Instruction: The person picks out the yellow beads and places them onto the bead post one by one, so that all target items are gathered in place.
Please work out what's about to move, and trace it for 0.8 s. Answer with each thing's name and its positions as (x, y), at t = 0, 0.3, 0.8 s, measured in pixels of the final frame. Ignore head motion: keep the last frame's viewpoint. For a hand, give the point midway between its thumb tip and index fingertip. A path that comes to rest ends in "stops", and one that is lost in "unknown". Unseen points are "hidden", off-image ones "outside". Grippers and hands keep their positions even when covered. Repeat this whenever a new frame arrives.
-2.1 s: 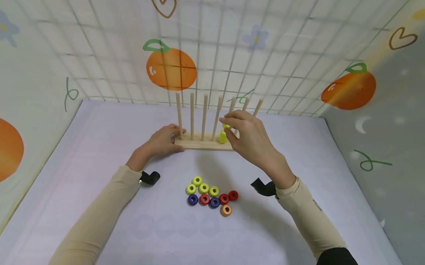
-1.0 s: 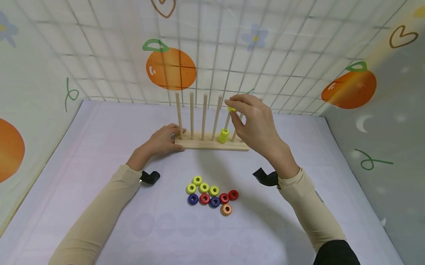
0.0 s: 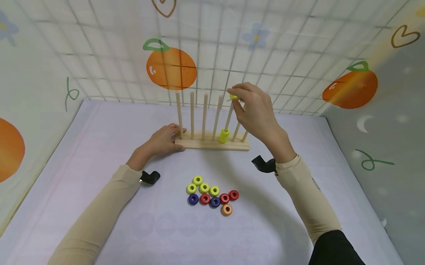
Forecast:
yellow bead: (234, 97) (226, 129) (226, 129)
right hand: (229, 97) (229, 100) (228, 114)

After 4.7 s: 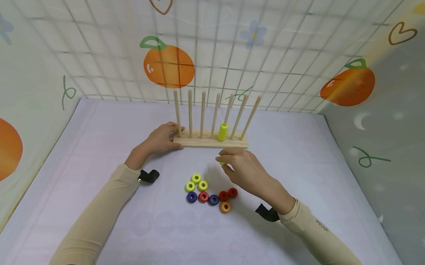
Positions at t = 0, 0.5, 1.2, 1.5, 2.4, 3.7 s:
yellow bead: (222, 163) (225, 155) (227, 144) (227, 137) (228, 119) (231, 99)
right hand: (218, 164) (221, 154) (224, 143) (225, 136) (226, 118) (228, 98)

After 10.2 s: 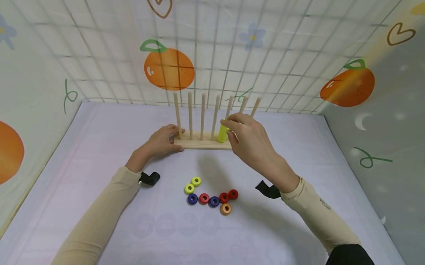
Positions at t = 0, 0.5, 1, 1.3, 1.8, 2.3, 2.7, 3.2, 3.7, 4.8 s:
yellow bead: (226, 129) (227, 121) (230, 110) (230, 106) (232, 100) (229, 98) (229, 99) (226, 120) stops
right hand: (224, 129) (225, 120) (227, 110) (228, 105) (229, 97) (226, 97) (226, 97) (226, 101) (212, 128) (192, 184)

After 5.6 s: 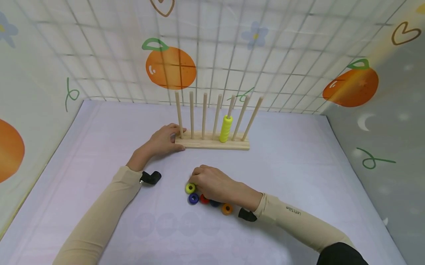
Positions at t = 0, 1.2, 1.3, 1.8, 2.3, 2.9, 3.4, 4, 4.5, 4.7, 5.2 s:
yellow bead: hidden (201, 166) (203, 163) (211, 147) (221, 133) (230, 114) (233, 103) (233, 97) (229, 114) stops
right hand: (192, 185) (199, 166) (200, 163) (207, 147) (218, 132) (227, 115) (229, 103) (229, 98) (228, 97) (228, 98) (212, 119)

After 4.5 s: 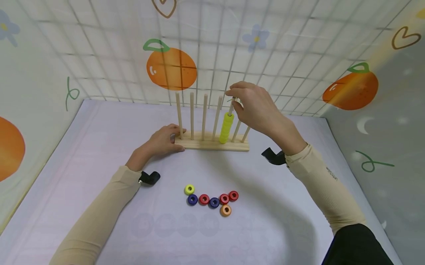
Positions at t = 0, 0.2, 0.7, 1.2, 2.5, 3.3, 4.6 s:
right hand: (229, 99) (229, 100) (213, 120) (191, 162) (193, 196) (195, 191) (206, 160)

